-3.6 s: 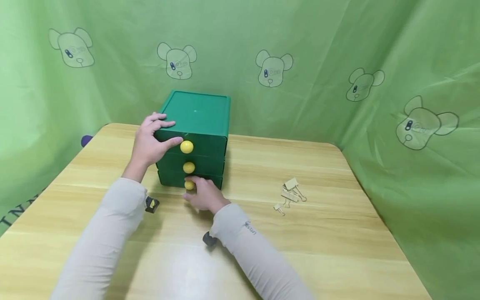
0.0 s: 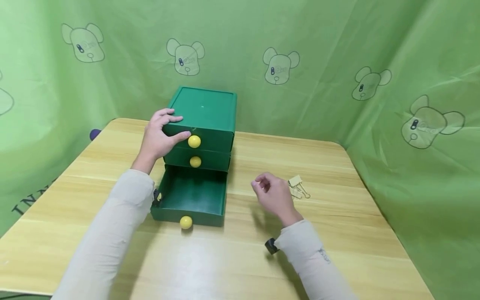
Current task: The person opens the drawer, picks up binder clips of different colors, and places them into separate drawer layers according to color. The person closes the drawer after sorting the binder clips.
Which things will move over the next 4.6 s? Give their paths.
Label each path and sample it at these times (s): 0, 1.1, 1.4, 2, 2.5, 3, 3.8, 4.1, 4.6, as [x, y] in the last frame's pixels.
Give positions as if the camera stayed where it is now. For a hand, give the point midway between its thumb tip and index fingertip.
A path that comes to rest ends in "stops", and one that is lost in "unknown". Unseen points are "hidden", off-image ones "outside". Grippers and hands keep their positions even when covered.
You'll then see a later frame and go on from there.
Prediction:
small yellow binder clip: [282, 204] [282, 204] [280, 204] [281, 202] [282, 195] [277, 184] [267, 177] [263, 176] [256, 176]
right hand: [265, 182] [297, 198] [291, 201] [293, 201] [293, 193] [287, 184] [277, 176] [273, 175] [266, 175]

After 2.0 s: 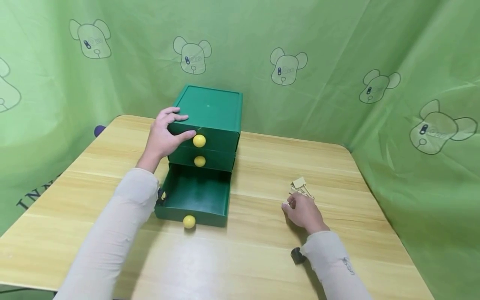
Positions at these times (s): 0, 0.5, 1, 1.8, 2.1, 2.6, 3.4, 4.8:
small yellow binder clip: [286, 204] [286, 197] [283, 186] [272, 178] [269, 177] [261, 177] [246, 177] [225, 174]
right hand: [297, 203] [298, 196] [292, 186] [282, 178] [278, 176] [271, 176] [257, 177] [236, 174]

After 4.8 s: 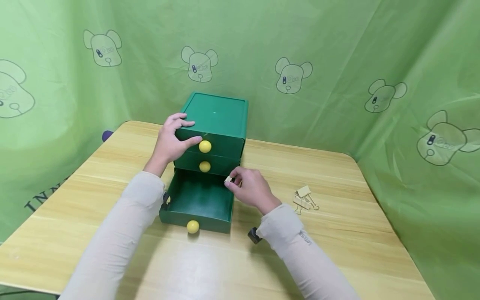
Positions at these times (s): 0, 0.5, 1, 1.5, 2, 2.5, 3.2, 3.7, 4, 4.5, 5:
small yellow binder clip: [229, 180] [226, 180] [212, 205] stops
right hand: [240, 181] [236, 181] [233, 180] [249, 179] [279, 178] [304, 190] [318, 202] [322, 198] [319, 200] [321, 199] [317, 196]

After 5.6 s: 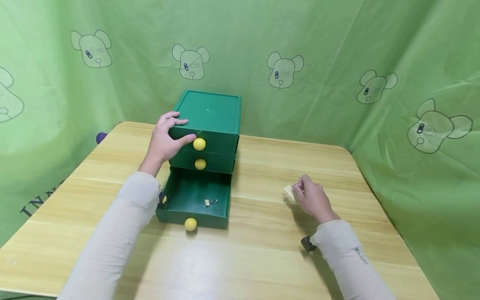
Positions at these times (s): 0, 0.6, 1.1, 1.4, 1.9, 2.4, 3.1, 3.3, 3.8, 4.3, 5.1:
bunch of yellow binder clips: [289, 193] [284, 190] [277, 186] [276, 186] [272, 185] [267, 182] [254, 181] [251, 181] [242, 181] [233, 180] [223, 181]
right hand: [307, 186] [301, 184] [295, 181] [293, 181] [288, 179] [284, 177] [271, 175] [267, 175] [258, 174] [250, 174] [240, 173]

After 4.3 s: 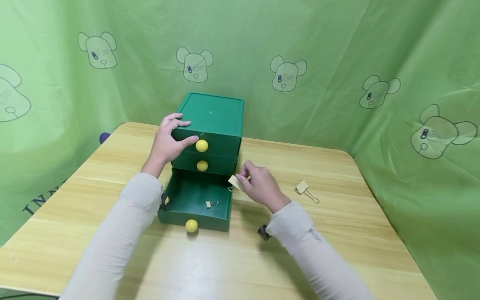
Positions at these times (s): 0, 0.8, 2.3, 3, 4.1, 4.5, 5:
bunch of yellow binder clips: [235, 182] [225, 183] [220, 209] stops
right hand: [252, 176] [242, 176] [270, 173] [297, 175] [307, 187] stops

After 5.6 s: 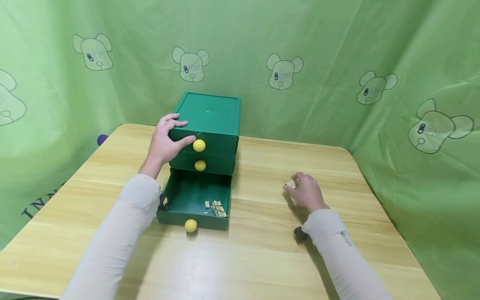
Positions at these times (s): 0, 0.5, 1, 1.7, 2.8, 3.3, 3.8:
large yellow binder clip: [291, 184] [286, 181] [281, 178] [275, 177] [267, 177] [258, 178] [252, 177]
right hand: [299, 182] [295, 178] [288, 176] [281, 175] [273, 176] [265, 176] [259, 176]

